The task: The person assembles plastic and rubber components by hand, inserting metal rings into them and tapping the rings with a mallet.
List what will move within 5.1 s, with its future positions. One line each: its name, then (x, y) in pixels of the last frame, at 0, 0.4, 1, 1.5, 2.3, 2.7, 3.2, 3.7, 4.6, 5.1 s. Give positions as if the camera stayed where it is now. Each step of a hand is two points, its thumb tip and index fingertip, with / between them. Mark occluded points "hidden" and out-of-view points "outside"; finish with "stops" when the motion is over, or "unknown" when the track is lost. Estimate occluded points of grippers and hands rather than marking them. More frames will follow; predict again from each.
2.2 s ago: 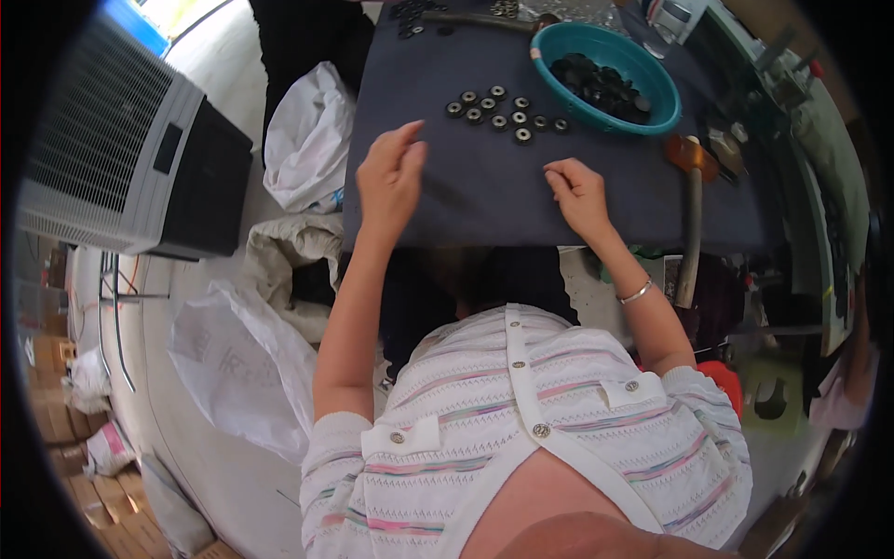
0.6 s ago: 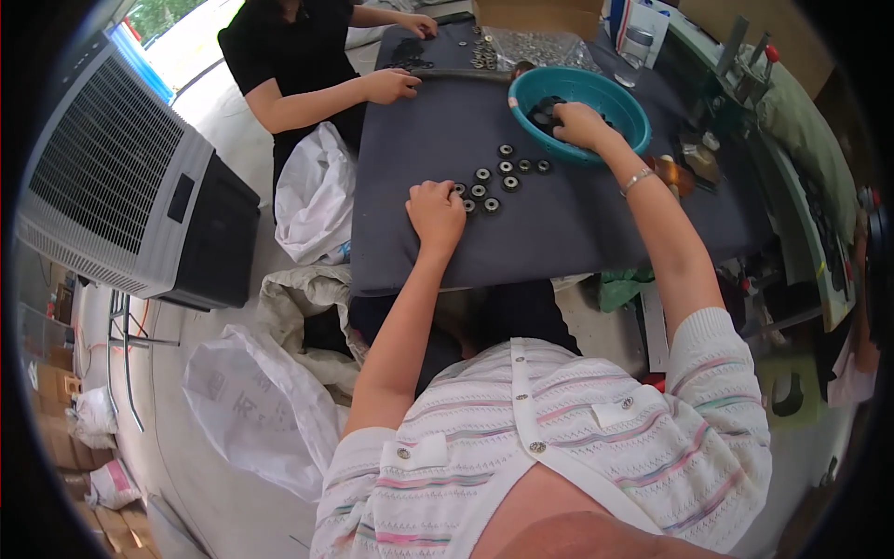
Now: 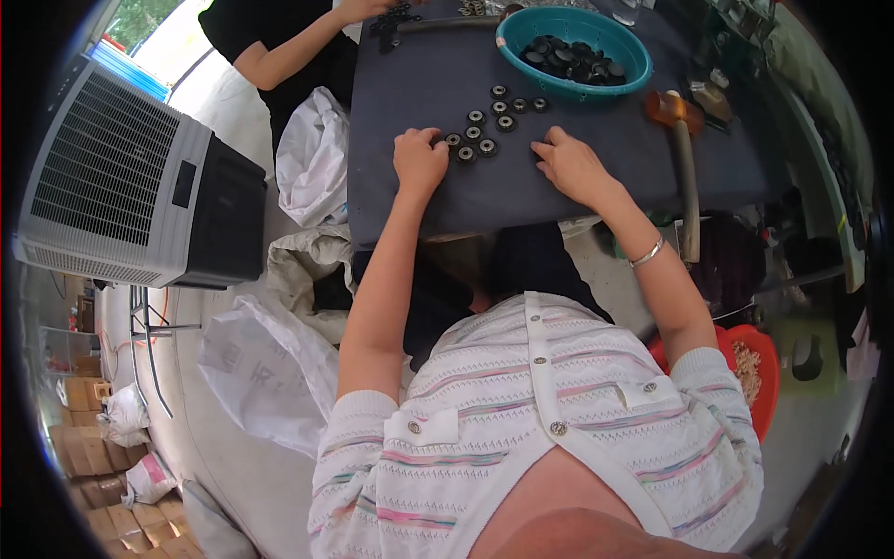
black wheel with metal bearing: hidden hidden (447, 164) (474, 166) (483, 198) (495, 237) (501, 276) (491, 248) (531, 174) (531, 174)
black round plastic cap: hidden hidden (530, 130) (490, 176) (492, 202) (491, 223) (512, 280) (501, 251) (531, 171) (531, 171)
left hand: (445, 138)/(440, 132) (451, 152)/(445, 146) (453, 166)/(440, 162) (467, 169)/(483, 164) (494, 216)/(489, 193) (501, 246)/(479, 229) (520, 286)/(478, 279) (520, 257)/(476, 254) (510, 187)/(504, 172) (528, 185)/(521, 161)
right hand: (545, 160)/(544, 153) (548, 155)/(549, 153) (536, 138)/(534, 130) (498, 173)/(494, 161) (507, 202)/(498, 170) (511, 246)/(494, 211) (523, 294)/(505, 262) (510, 242)/(495, 231) (663, 148)/(679, 143) (679, 167)/(680, 161)

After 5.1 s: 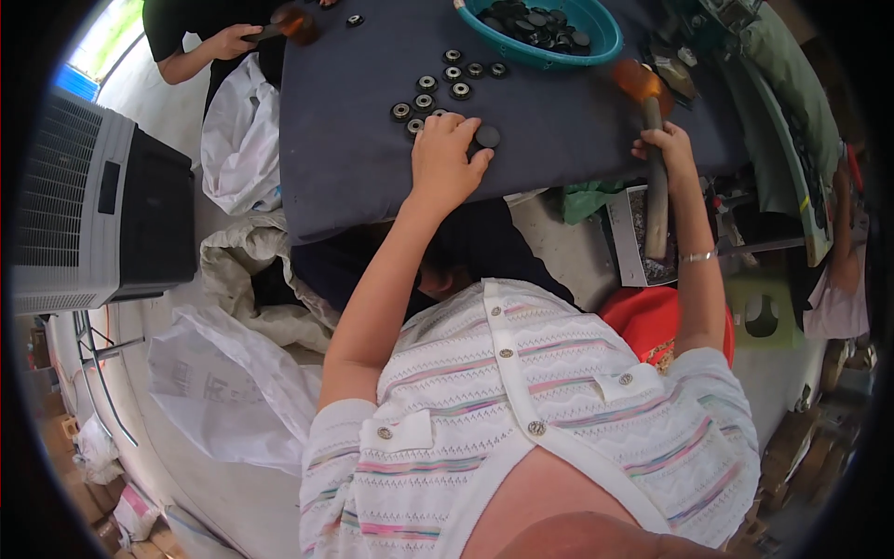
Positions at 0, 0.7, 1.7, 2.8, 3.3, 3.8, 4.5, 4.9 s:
orange-headed mallet: (654, 123) (533, 140) (616, 143) (633, 112) stops
black wheel with metal bearing: (487, 138) (487, 138) (487, 138) (272, 296) hidden hidden hidden hidden
black round plastic cap: (487, 134) (487, 134) (487, 134) (272, 295) hidden hidden hidden hidden
black wheel with metal bearing: (415, 126) (415, 126) (415, 126) (415, 126) (415, 126) (421, 141) (372, 158) (382, 145)
black round plastic cap: hidden hidden hidden hidden (534, 1) (503, 124) (415, 153) (418, 147)
left hand: (483, 150)/(476, 124) (400, 142)/(399, 142) (434, 146)/(426, 121) (278, 286)/(269, 281) (258, 252)/(245, 244) (424, 152)/(420, 130) (391, 148)/(392, 135) (395, 144)/(398, 135)
right hand: (644, 132)/(643, 127) (556, 167)/(531, 117) (611, 148)/(610, 126) (526, 41)/(527, 36) (532, 7)/(534, 2) (512, 136)/(499, 114) (430, 161)/(413, 143) (429, 160)/(418, 139)

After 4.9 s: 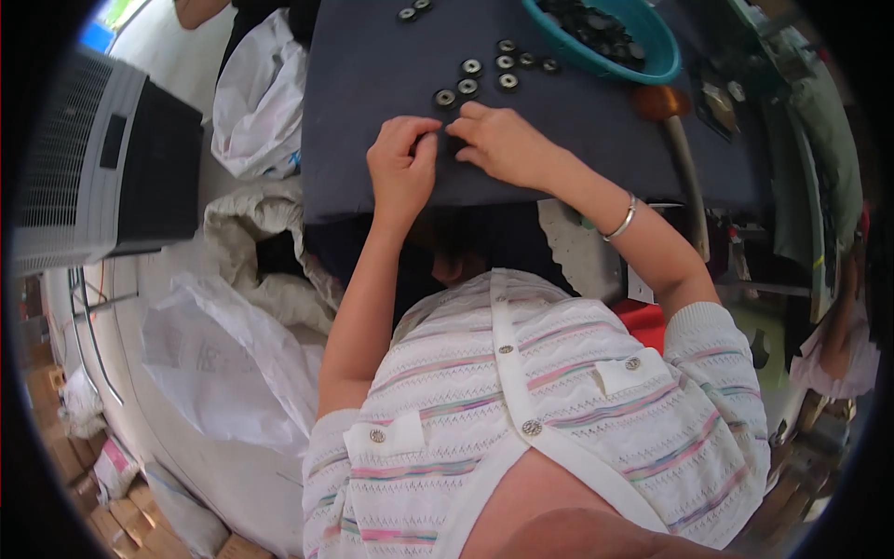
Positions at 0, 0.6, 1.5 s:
right hand: (463, 157)/(454, 133) (567, 46)/(556, 31) (578, 51)/(564, 37)

